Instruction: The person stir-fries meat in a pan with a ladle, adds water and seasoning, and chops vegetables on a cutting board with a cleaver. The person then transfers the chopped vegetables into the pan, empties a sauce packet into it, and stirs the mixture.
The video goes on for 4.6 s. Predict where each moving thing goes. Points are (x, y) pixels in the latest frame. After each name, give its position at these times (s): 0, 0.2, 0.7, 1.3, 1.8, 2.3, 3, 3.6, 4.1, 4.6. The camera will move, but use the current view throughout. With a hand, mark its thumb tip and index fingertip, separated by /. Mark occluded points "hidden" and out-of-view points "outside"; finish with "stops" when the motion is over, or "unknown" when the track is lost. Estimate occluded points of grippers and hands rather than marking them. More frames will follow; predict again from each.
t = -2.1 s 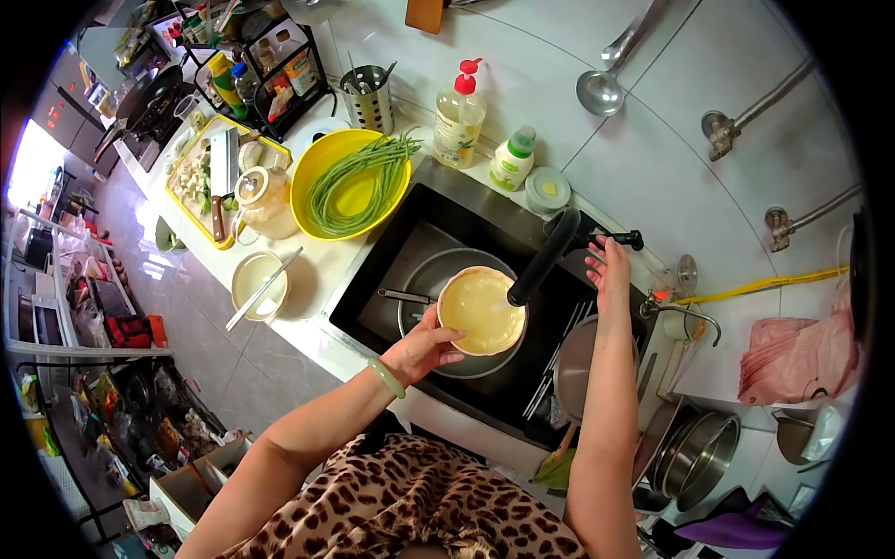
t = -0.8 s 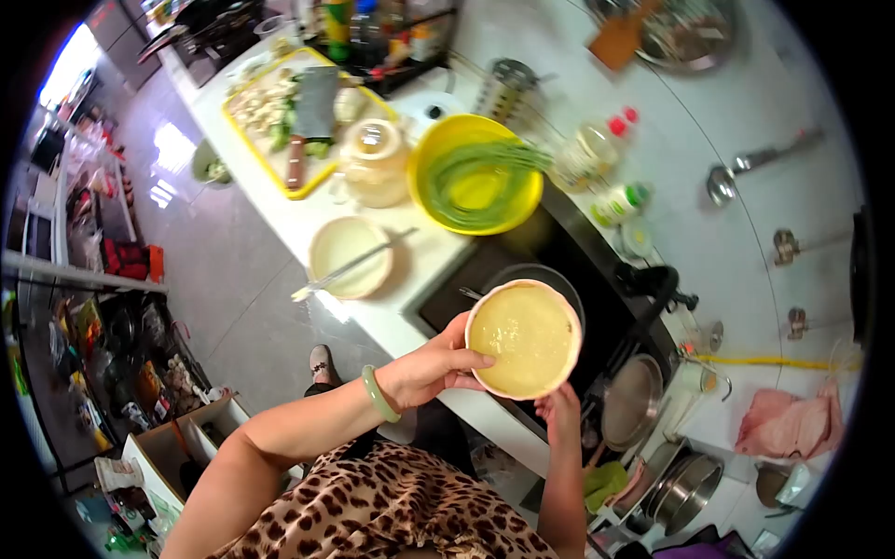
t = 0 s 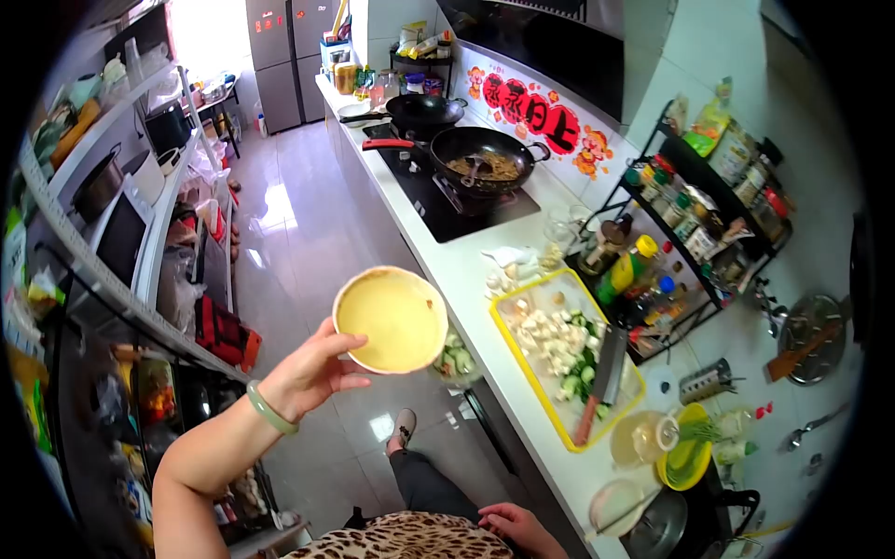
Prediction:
cream bowl with pink rim: (390, 320) (366, 208) (418, 120) (441, 119) (465, 107) (525, 177) (691, 534) (697, 531) (690, 529) (686, 531)
left hand: (354, 315)/(352, 288) (334, 199)/(338, 193) (399, 105)/(401, 108) (443, 100)/(448, 88) (457, 99)/(469, 72) (525, 143)/(529, 160) (694, 519)/(692, 512) (696, 526)/(689, 517) (685, 526)/(675, 514) (680, 529)/(671, 514)
right hand: (475, 494)/(466, 489) (444, 425)/(437, 422) (447, 364)/(449, 362) (409, 339)/(408, 340) (427, 388)/(424, 387) outside outside (728, 490)/(720, 489) (731, 475)/(726, 474) (734, 477)/(728, 475)

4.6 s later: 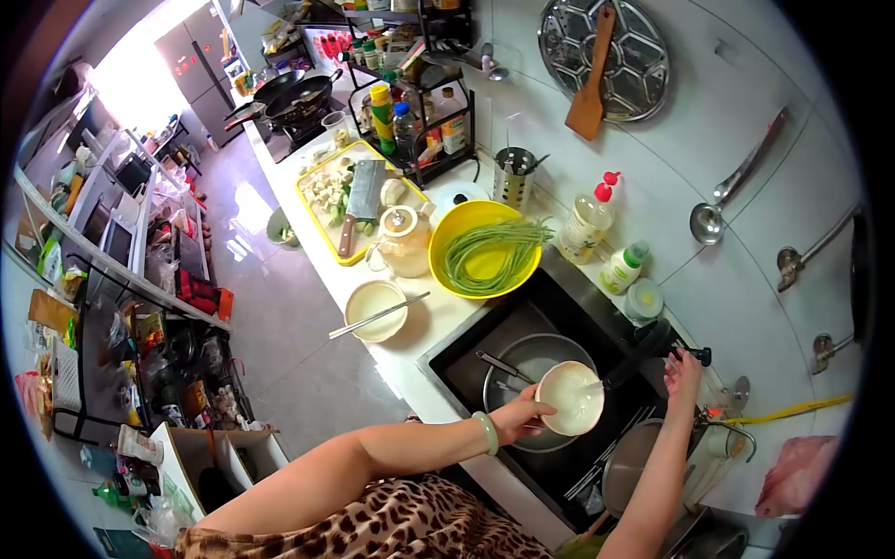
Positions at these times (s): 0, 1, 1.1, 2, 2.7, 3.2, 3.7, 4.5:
cream bowl with pink rim: (569, 398) (567, 396) (568, 397) (559, 400) (568, 402) (541, 402) (284, 303) (204, 133)
black faucet handle: (694, 354) (693, 354) (693, 354) (690, 354) (691, 356) (670, 364) (670, 364) hidden
left hand: (543, 389)/(538, 367) (538, 388)/(535, 366) (538, 389)/(535, 366) (535, 393)/(534, 367) (544, 395)/(541, 368) (505, 394)/(518, 367) (255, 292)/(283, 281) (189, 134)/(196, 132)

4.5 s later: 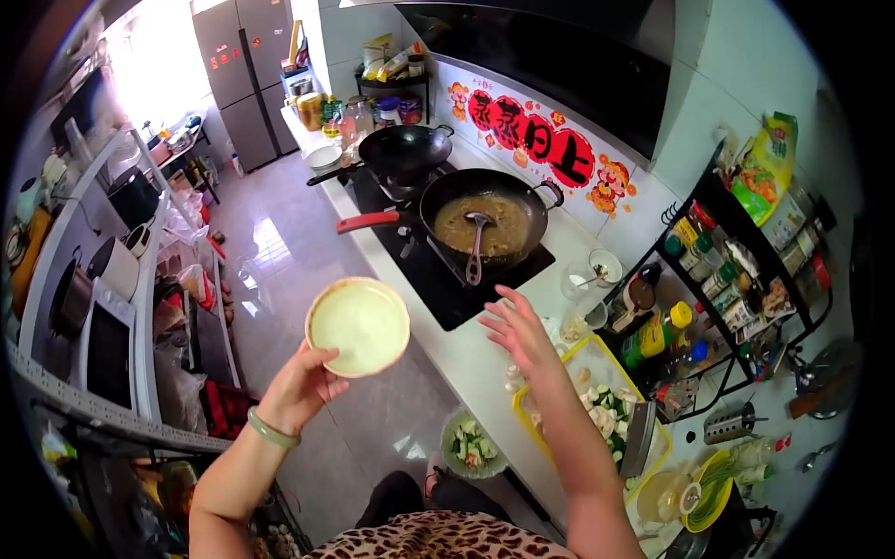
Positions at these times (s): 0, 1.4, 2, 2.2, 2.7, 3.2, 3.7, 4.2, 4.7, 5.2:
cream bowl with pink rim: (358, 327) (424, 145) (452, 330) (466, 337) (471, 345) (472, 347) (468, 350) stops
steel ladle: (477, 243) (489, 243) (486, 228) (508, 222) (494, 219) (485, 218) (470, 238) stops
small seasoning spoon: (587, 281) (587, 281) (587, 281) (587, 281) (587, 281) (587, 281) (587, 291) (587, 300) (575, 286) (573, 290)
left hand: (320, 327)/(323, 306) (410, 140)/(419, 144) (431, 309)/(438, 311) (445, 318)/(450, 317) (450, 327)/(456, 323) (453, 333)/(461, 326) (453, 338)/(464, 326) (433, 333)/(441, 319) (396, 288)/(406, 287) (394, 290)/(403, 290)
right hand: (491, 281)/(489, 268) (502, 277)/(499, 266) (487, 276)/(503, 249) (515, 259)/(522, 244) (510, 251)/(520, 237) (493, 237)/(507, 230) (545, 248)/(547, 253) (599, 270)/(599, 273) (580, 263)/(581, 264) (586, 267)/(580, 270)

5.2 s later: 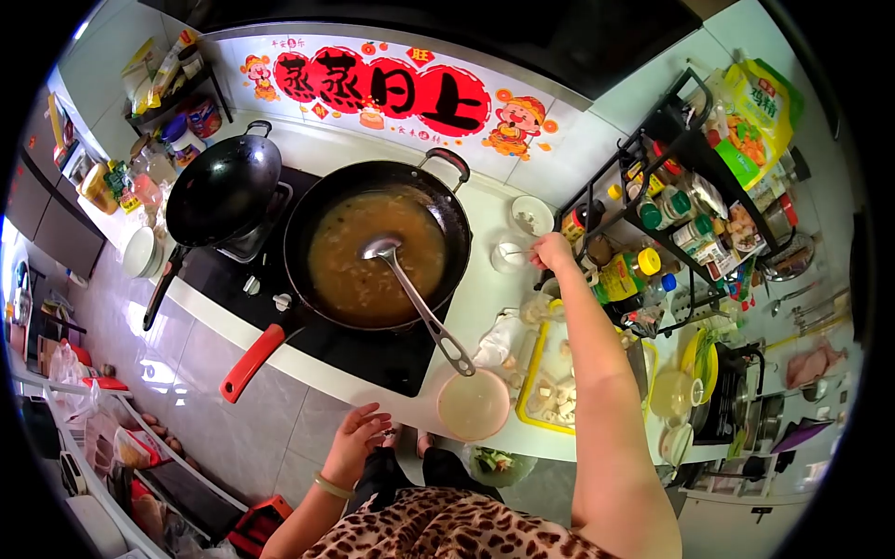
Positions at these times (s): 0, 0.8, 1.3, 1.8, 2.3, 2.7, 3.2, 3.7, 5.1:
small seasoning spoon: (517, 252) (522, 257) (474, 207) (455, 225) (502, 218) (521, 254) (518, 267) stops
cleaver with wooden handle: (638, 369) (638, 369) (638, 369) (638, 369) (638, 369) (638, 369) (629, 375) (620, 375) (631, 427)
left hand: (363, 400)/(366, 385) (361, 401)/(366, 386) (351, 402)/(358, 386) (351, 403)/(356, 387) (358, 402)/(365, 387) (359, 407)/(365, 393) (424, 452)/(428, 442) (544, 467)/(541, 455) (629, 383)/(636, 368)
right hand: (524, 224)/(518, 228) (537, 224)/(528, 228) (500, 181)/(493, 182) (480, 196)/(470, 196) (528, 205)/(520, 202) (533, 237)/(534, 238) (637, 378)/(636, 373) (616, 405)/(628, 387) (607, 449)/(604, 441)

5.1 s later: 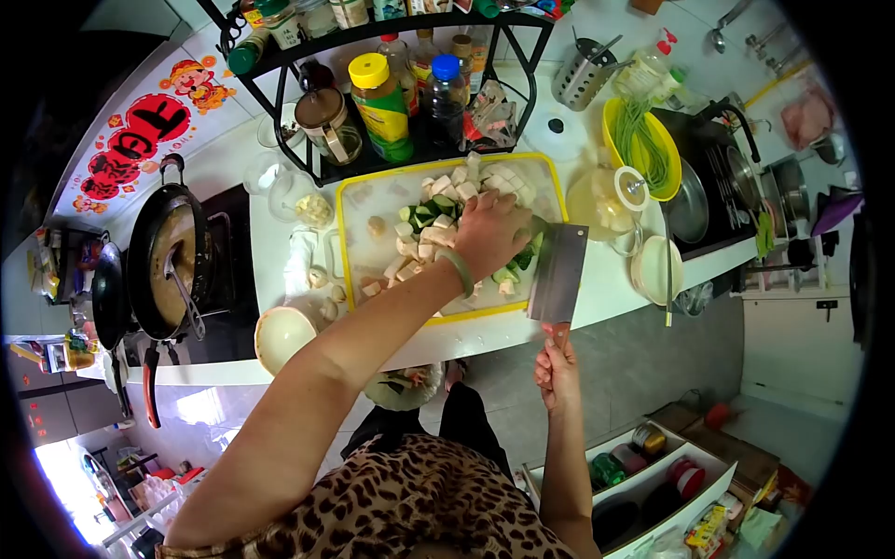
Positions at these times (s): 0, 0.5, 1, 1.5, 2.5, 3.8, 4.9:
cleaver with wooden handle: (558, 275) (539, 277) (514, 276) (524, 277) (141, 237) (462, 307) (429, 312)
bunch of chopped green vegetables: (517, 260) (519, 253) (509, 245) (523, 232) (176, 251) stops
left hand: (514, 216)/(516, 189) (521, 230)/(527, 196) (518, 233)/(523, 211) (524, 235)/(535, 210) (96, 193)/(90, 186) (429, 258)/(405, 224) (410, 256)/(399, 236)
right hand: (537, 318)/(533, 306) (498, 315)/(496, 304) (454, 308)/(453, 296) (460, 318)/(462, 304) (171, 285)/(174, 265) (428, 345)/(425, 334) (391, 344)/(388, 332)

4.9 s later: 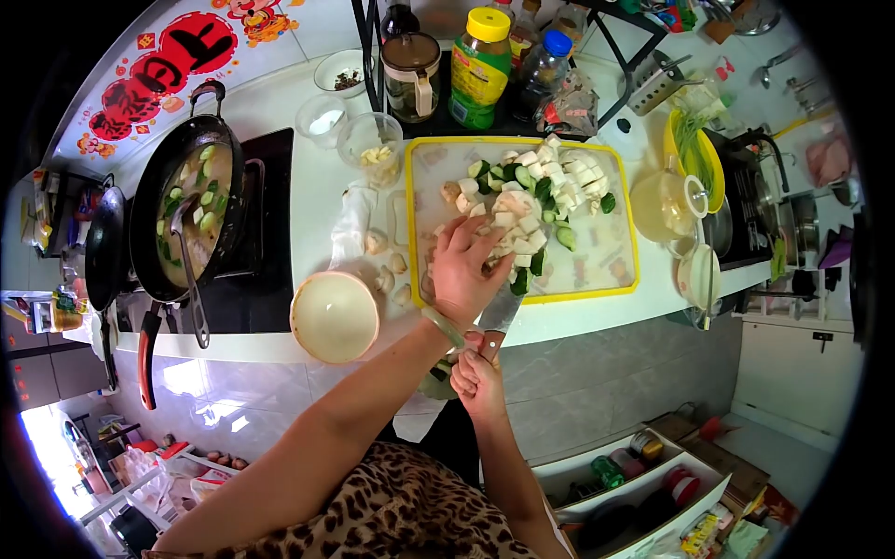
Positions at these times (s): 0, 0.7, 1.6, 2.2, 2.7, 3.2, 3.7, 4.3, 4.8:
cleaver with wooden handle: (503, 298) (312, 193) (633, 248) (617, 221) (591, 232) (610, 231) (461, 155) (257, 156) (622, 245)
bunch of white cubes and green chunks: (506, 235) (294, 99) (185, 212) (185, 212) (185, 212) (185, 212) (185, 212) hidden hidden
bunch of white cubes and green chunks: (575, 177) (575, 177) (575, 177) (587, 190) (585, 201) (604, 201) (451, 100) (189, 200) (189, 200)
bunch of white cubes and green chunks: (496, 175) (496, 175) (496, 175) (496, 175) (496, 175) (496, 175) (496, 175) (496, 175) (548, 213)
left hand: (496, 234)/(490, 211) (221, 119)/(194, 115) (562, 135)/(562, 121) (588, 147)/(573, 123) (598, 161)/(584, 141) (614, 151)/(604, 134) (416, 25)/(400, 14) (94, 140)/(83, 120) (530, 139)/(533, 120)
right hand: (458, 331)/(456, 317) (294, 264)/(287, 242) (605, 295)/(606, 279) (602, 263)/(596, 250) (561, 255)/(557, 242) (572, 262)/(569, 243) (414, 236)/(406, 203) (278, 251)/(272, 212) (604, 297)/(600, 276)

